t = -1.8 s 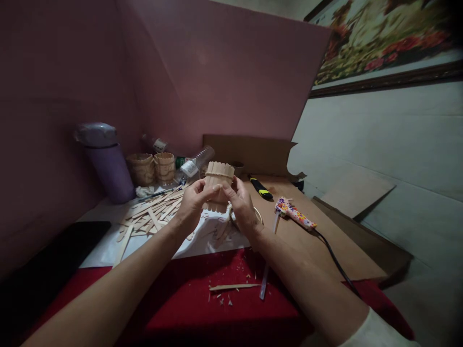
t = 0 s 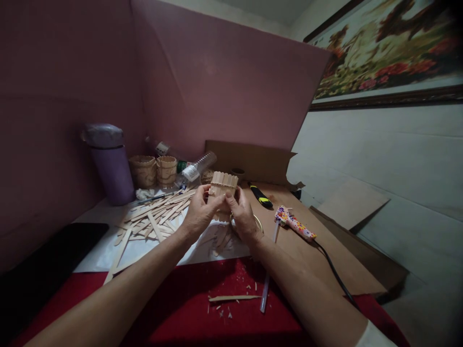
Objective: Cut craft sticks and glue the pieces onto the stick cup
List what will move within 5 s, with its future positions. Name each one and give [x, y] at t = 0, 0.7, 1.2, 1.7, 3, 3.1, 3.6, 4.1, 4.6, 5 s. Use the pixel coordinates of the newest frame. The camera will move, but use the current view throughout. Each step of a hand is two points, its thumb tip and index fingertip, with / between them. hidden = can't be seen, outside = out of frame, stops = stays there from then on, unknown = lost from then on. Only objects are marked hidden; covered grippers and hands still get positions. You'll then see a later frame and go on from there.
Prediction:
craft stick cup with twine bands: [223, 195] [223, 196] [240, 191] [242, 189] [244, 188] [242, 189] [230, 192] [222, 194] stops
left hand: [228, 193]/[217, 187] [218, 185]/[223, 188] [210, 179]/[215, 185] [238, 204]/[227, 217] [208, 198]/[214, 200] [210, 195]/[215, 199] [224, 184]/[227, 190] [229, 192]/[229, 190] [232, 196]/[231, 189] [226, 193]/[230, 187]
right hand: [226, 190]/[225, 182] [230, 188]/[225, 185] [246, 183]/[227, 186] [253, 180]/[233, 180] [252, 180]/[234, 177] [251, 180]/[233, 178] [241, 183]/[231, 182] [231, 189]/[227, 179] [227, 193]/[227, 180] [247, 181]/[228, 179]

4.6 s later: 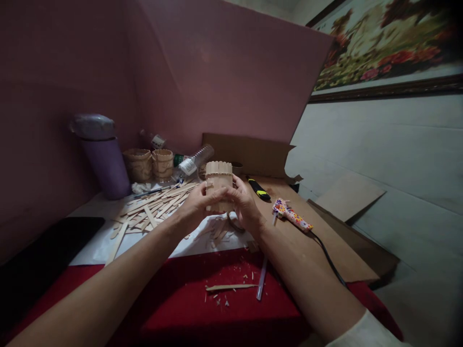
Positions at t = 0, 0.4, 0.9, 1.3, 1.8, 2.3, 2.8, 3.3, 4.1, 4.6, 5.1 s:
left hand: [228, 188]/[228, 182] [222, 185]/[227, 180] [206, 182]/[224, 184] [220, 185]/[219, 176] [223, 189]/[220, 180] [220, 185]/[222, 179] [222, 187]/[219, 180] [223, 188]/[220, 180] [219, 186]/[218, 182] [216, 187]/[220, 184] [219, 189]/[218, 183]
right hand: [224, 185]/[223, 173] [243, 172]/[225, 172] [245, 173]/[231, 171] [227, 180]/[224, 171] [223, 182]/[224, 173] [223, 182]/[224, 173] [227, 179]/[223, 173] [223, 182]/[224, 173] [223, 182]/[223, 175] [220, 185]/[223, 176] [224, 183]/[221, 177]

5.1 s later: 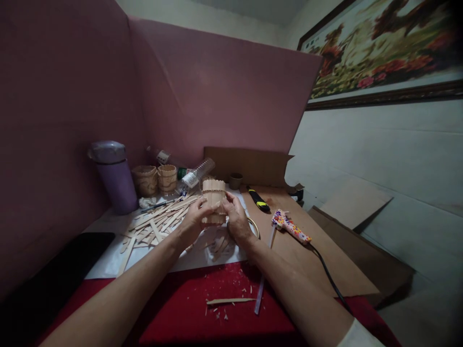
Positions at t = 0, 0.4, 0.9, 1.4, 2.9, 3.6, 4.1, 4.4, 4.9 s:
craft stick cup with twine bands: [213, 201] [215, 202] [213, 202] [208, 197] [204, 194] [209, 198] [209, 199] [204, 196] [209, 197]
left hand: [219, 205]/[219, 198] [217, 206]/[219, 199] [219, 205]/[218, 198] [204, 199]/[216, 194] [200, 196]/[212, 192] [207, 201]/[215, 195] [208, 201]/[214, 195] [206, 198]/[210, 194] [214, 200]/[210, 193]
right hand: [223, 198]/[222, 192] [220, 200]/[222, 192] [221, 200]/[222, 192] [234, 195]/[226, 191] unknown

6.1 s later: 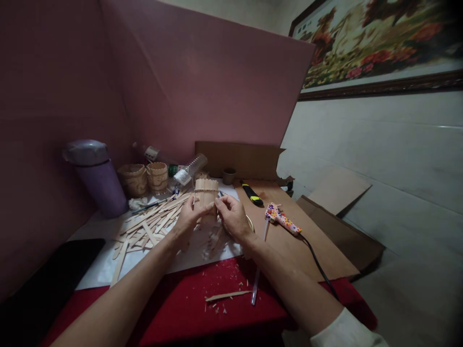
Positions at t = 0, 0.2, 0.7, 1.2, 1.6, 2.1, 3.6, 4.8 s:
craft stick cup with twine bands: [205, 200] [206, 200] [194, 193] [193, 192] [199, 194] [203, 198] [211, 201] [212, 202]
floral hot glue gun: [281, 219] [281, 219] [281, 219] [281, 219] [277, 216] [285, 204] [238, 215] [240, 214]
left hand: [214, 203]/[206, 196] [217, 206]/[207, 198] [203, 195]/[194, 191] [201, 195]/[194, 190] [205, 197]/[201, 191] [209, 202]/[205, 195] [213, 212]/[214, 198] [213, 212]/[216, 197]
right hand: [215, 199]/[216, 207] [213, 201]/[216, 207] [213, 209]/[214, 215] [242, 195]/[237, 197] [282, 223]/[274, 215] [283, 212]/[283, 214] [235, 228]/[250, 240] [237, 226]/[252, 238]

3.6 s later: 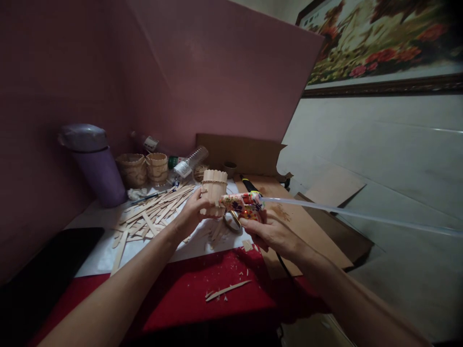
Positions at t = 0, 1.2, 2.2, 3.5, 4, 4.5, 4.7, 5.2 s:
craft stick cup with twine bands: [213, 193] [214, 193] [199, 184] [184, 180] [177, 177] [180, 179] [182, 180] [207, 189]
floral hot glue gun: [246, 204] [248, 202] hidden [278, 211] stops
left hand: [215, 203]/[216, 190] [215, 204]/[218, 189] [202, 189]/[204, 179] [186, 182]/[188, 177] [181, 179]/[181, 176] unknown

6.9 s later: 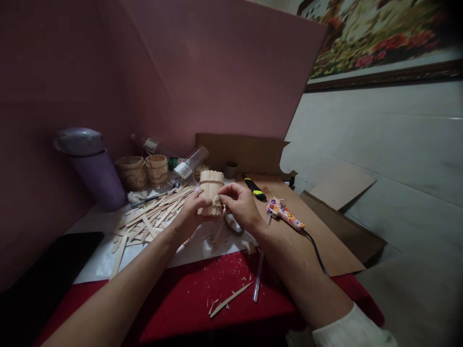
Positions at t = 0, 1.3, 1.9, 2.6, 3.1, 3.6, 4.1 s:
craft stick cup with twine bands: [211, 194] [204, 188] [203, 188] [204, 188] [204, 190] [188, 185] hidden
small cut craft stick piece: [216, 199] [211, 193] [211, 192] [211, 191] [209, 193] hidden hidden
left hand: [212, 201]/[215, 190] [208, 196]/[206, 185] [208, 194]/[206, 185] [208, 194]/[206, 184] [205, 188]/[209, 188] [193, 183]/[192, 182] unknown
right hand: [219, 196]/[219, 195] [221, 202]/[210, 192] [224, 201]/[211, 187] [226, 201]/[213, 184] [236, 194]/[223, 181] [229, 193]/[227, 198] [232, 204]/[236, 206]

